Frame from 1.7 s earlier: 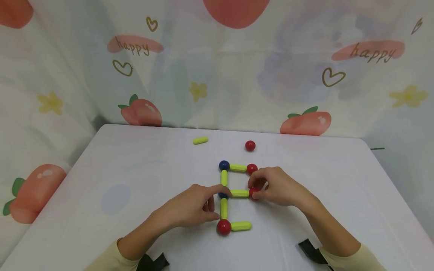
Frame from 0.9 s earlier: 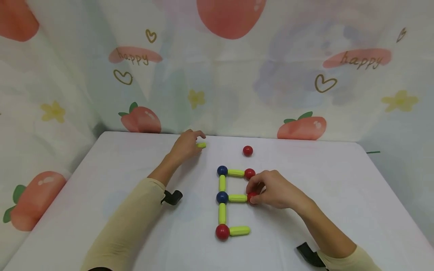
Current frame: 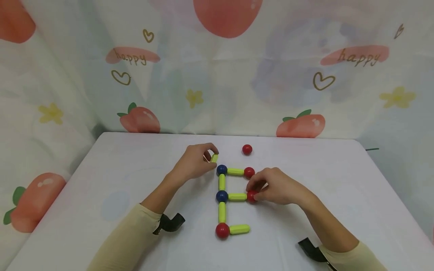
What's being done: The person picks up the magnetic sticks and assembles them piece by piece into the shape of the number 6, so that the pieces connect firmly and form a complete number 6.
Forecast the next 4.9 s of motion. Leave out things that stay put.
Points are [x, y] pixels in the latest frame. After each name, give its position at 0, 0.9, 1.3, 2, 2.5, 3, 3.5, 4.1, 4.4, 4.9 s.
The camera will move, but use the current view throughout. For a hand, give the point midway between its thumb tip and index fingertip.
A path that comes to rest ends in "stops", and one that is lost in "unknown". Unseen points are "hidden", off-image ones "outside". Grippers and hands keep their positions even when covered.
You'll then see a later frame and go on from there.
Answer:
yellow-green magnetic stick: [214, 159] [248, 216] [254, 218] [254, 213] stops
left hand: [225, 160] [256, 211] [261, 212] [261, 209] [258, 209] [242, 223] [238, 235] stops
right hand: [256, 194] [259, 194] [259, 194] [257, 195] [258, 195] [257, 194] [258, 194] [257, 194] [258, 194] [258, 156]

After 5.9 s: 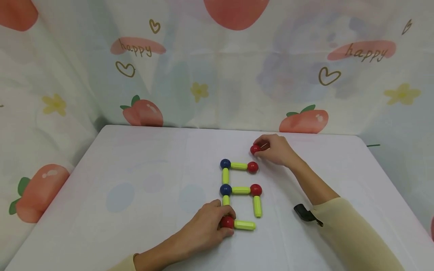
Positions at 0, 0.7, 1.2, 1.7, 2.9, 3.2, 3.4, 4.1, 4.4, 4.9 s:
red magnetic ball: [255, 150] [265, 185] [264, 208] [263, 221] stops
right hand: [262, 149] [270, 186] [268, 209] [267, 222] [263, 188] [261, 188] stops

